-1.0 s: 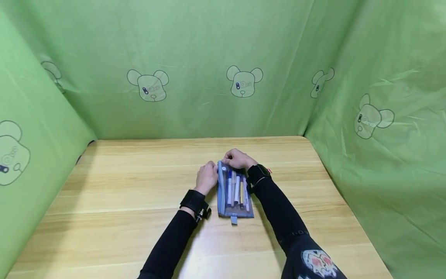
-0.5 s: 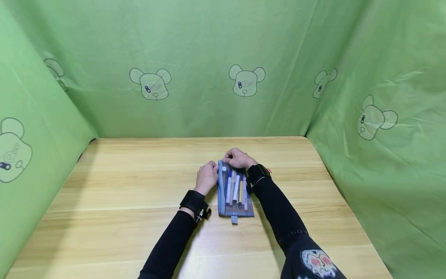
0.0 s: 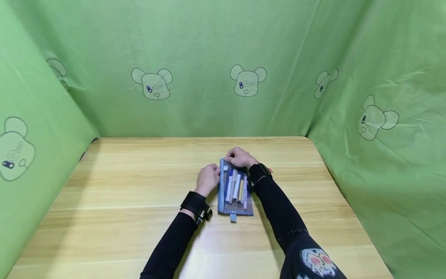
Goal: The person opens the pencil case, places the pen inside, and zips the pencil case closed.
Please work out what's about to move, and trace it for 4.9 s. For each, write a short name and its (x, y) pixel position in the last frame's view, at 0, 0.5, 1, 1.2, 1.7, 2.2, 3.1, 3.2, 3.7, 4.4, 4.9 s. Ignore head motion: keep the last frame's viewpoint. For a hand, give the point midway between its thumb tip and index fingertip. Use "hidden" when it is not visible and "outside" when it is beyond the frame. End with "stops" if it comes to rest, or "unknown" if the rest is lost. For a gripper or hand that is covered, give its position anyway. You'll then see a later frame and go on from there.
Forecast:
left hand: (221, 171) (222, 174) (222, 177) (223, 178) (223, 182) (223, 187) (224, 193) (224, 195) (224, 197) (225, 201) (225, 205)

